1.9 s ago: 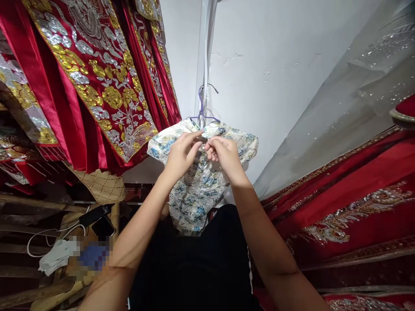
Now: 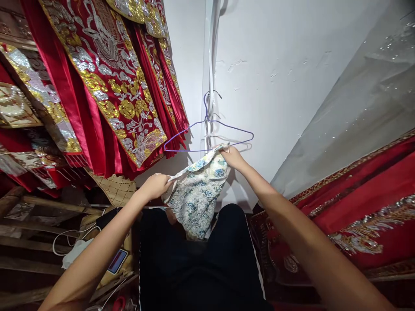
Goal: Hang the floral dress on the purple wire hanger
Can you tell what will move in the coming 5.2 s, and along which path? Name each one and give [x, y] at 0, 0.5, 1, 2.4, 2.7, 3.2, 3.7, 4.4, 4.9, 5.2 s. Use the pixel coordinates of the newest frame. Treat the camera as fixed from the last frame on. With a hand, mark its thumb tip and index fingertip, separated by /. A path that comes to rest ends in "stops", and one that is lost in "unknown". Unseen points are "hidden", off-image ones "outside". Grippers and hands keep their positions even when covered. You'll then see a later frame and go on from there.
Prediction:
floral dress: [196, 190] [207, 187] [205, 191] [207, 175] [219, 165] [195, 211] [196, 175] [203, 177] [202, 176] [205, 170]
purple wire hanger: [208, 133] [208, 133] [208, 133] [207, 124] [203, 118] [185, 139] [224, 132] [215, 134] stops
left hand: [174, 181]/[170, 186] [175, 166]/[173, 170] [172, 164]/[170, 167] [174, 125]/[174, 128] [184, 120]/[186, 128] [203, 135]/[210, 138] [170, 145]/[180, 146] [193, 194]/[187, 184] [189, 196]/[180, 187] [208, 201]/[208, 196]
right hand: [220, 150]/[216, 148] [235, 163]/[233, 158] [232, 168]/[231, 162] unknown

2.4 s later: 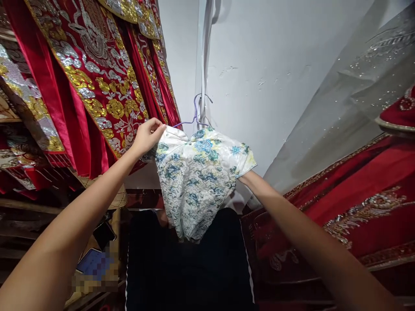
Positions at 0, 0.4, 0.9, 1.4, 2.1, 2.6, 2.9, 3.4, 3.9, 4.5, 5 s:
floral dress: [196, 177] [208, 167] [184, 213] [186, 176] [193, 178] [192, 178] [195, 172] [196, 173] [203, 178] [201, 177] [197, 213]
purple wire hanger: [196, 127] [193, 121] [174, 141] [214, 135] [205, 137] stops
left hand: [165, 126]/[165, 130] [175, 122]/[177, 130] [192, 137]/[200, 140] [160, 146]/[170, 148] [183, 195]/[178, 185] [178, 197]/[170, 188] [197, 203]/[198, 198] [207, 204]/[208, 205] [209, 143]/[210, 142] [160, 174]/[163, 175] [192, 179]/[194, 179]

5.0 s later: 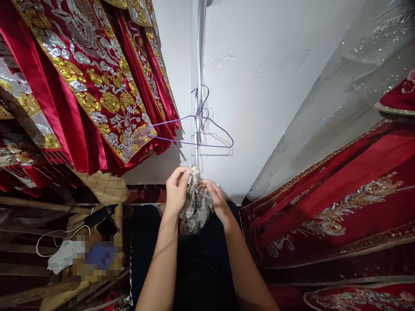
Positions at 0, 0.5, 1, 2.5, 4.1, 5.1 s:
floral dress: [196, 205] [200, 187] [198, 185] [198, 171] [186, 167] [191, 174]
purple wire hanger: [195, 130] [195, 130] [195, 130] [199, 124] [190, 111] [189, 129]
left hand: [190, 172]/[191, 172] [189, 191]/[191, 190] [158, 169]/[159, 173] [164, 128]/[164, 132] [147, 147]/[163, 149] [188, 193]/[183, 183]
right hand: [206, 184]/[199, 186] [206, 151]/[203, 141] [229, 156]/[222, 152] [251, 143]/[235, 145] [214, 131]/[216, 103] [210, 187]/[209, 196]

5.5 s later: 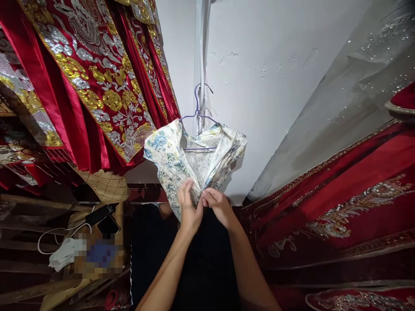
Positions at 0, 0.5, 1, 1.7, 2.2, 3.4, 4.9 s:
floral dress: [193, 166] [197, 165] [201, 171] [193, 168] [207, 177] [192, 184] [196, 180]
left hand: [200, 196]/[190, 183] [206, 197]/[208, 199] [200, 159]/[203, 150] [146, 156]/[150, 162] [185, 186]/[185, 189] [166, 180]/[157, 183] [169, 128]/[172, 126]
right hand: [203, 191]/[204, 201] [208, 138]/[209, 148] [209, 131]/[207, 139] [200, 173]/[197, 180] [225, 177]/[223, 183] [208, 142]/[205, 140] [231, 152]/[232, 131]

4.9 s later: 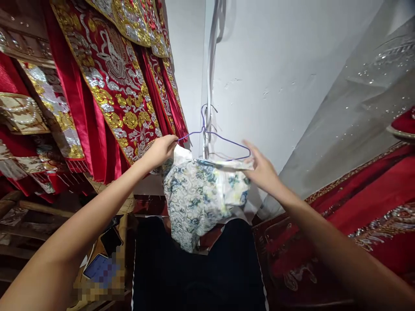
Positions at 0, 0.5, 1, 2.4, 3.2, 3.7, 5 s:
floral dress: [202, 194] [212, 185] [201, 186] [189, 187] [199, 176] [199, 187] [203, 181]
purple wire hanger: [207, 144] [204, 134] [203, 138] [213, 144] [206, 132] [210, 145] [210, 145]
left hand: [178, 143]/[181, 142] [177, 138]/[176, 139] [170, 148]/[170, 148] unknown

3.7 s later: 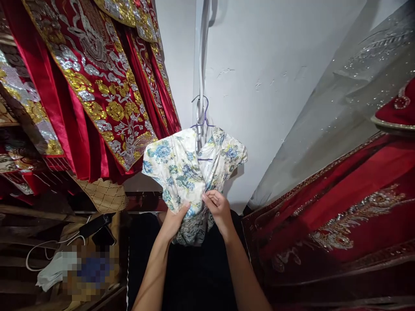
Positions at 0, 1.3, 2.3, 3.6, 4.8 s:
floral dress: [192, 181] [196, 175] [201, 181] [195, 218] [203, 193]
left hand: [188, 203]/[182, 191] [199, 204]/[200, 203] [200, 141]/[202, 142] [184, 186]/[187, 178] [170, 168]/[165, 167]
right hand: [206, 193]/[206, 194] [201, 196]/[197, 203] [211, 158]/[208, 163] [186, 199]/[183, 188] [235, 164]/[229, 161]

